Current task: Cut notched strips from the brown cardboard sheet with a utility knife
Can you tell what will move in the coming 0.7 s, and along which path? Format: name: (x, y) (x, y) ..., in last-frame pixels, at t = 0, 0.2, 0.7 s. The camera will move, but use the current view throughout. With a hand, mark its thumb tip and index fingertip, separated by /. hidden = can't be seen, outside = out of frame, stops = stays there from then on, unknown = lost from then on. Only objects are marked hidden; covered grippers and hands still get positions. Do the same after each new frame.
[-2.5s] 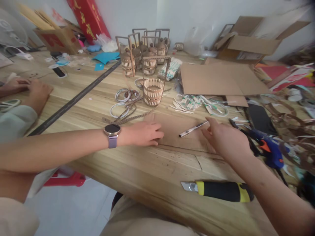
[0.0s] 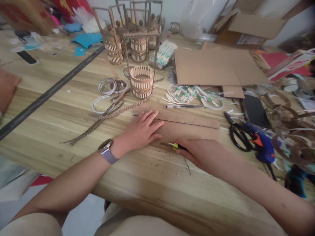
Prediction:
yellow and black utility knife: (181, 147) (181, 147) (171, 142)

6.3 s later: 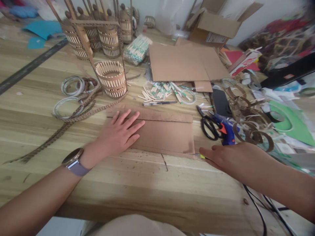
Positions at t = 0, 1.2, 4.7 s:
yellow and black utility knife: (206, 158) (234, 165) hidden
right hand: (220, 154)/(208, 155) (233, 161)/(232, 162) unknown

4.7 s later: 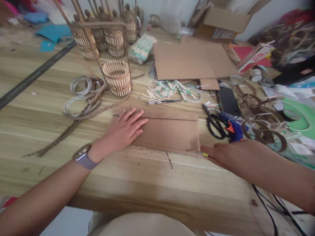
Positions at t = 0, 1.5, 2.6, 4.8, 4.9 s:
narrow brown cardboard sheet: (157, 133) (157, 133) (157, 133) (162, 131) (166, 130)
left hand: (142, 130)/(146, 120) (142, 130)/(146, 120) (142, 130)/(147, 120) (127, 123)/(118, 131) (132, 126)/(123, 133)

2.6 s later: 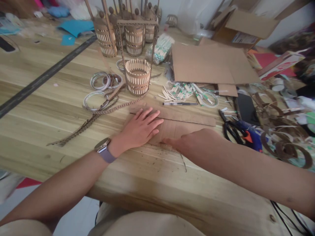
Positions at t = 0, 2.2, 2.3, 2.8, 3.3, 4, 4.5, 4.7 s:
yellow and black utility knife: hidden hidden (203, 165) (170, 141) stops
narrow brown cardboard sheet: (173, 132) (180, 133) (185, 133) (179, 124) stops
left hand: (157, 130)/(161, 121) (143, 122)/(134, 129) (148, 125)/(138, 131) (164, 121)/(164, 114) (165, 128)/(167, 114) stops

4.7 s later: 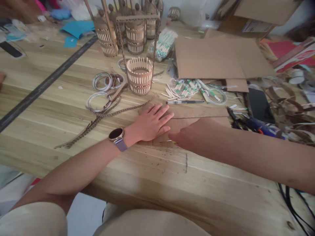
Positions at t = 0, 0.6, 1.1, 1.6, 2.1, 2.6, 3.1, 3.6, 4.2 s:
yellow and black utility knife: (174, 142) (193, 144) (179, 141) (173, 142) (171, 141) (177, 142) (185, 143) (192, 144) (171, 141)
right hand: (187, 136)/(183, 142) (202, 141)/(190, 143) (179, 144)/(179, 141) (175, 142)/(170, 140) (175, 140)/(168, 136) unknown

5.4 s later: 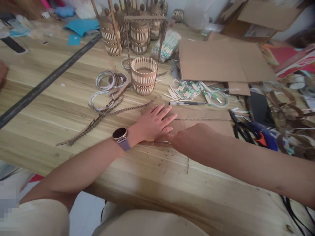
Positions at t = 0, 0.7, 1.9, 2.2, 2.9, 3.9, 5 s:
yellow and black utility knife: hidden hidden hidden hidden (195, 145) (155, 148) hidden

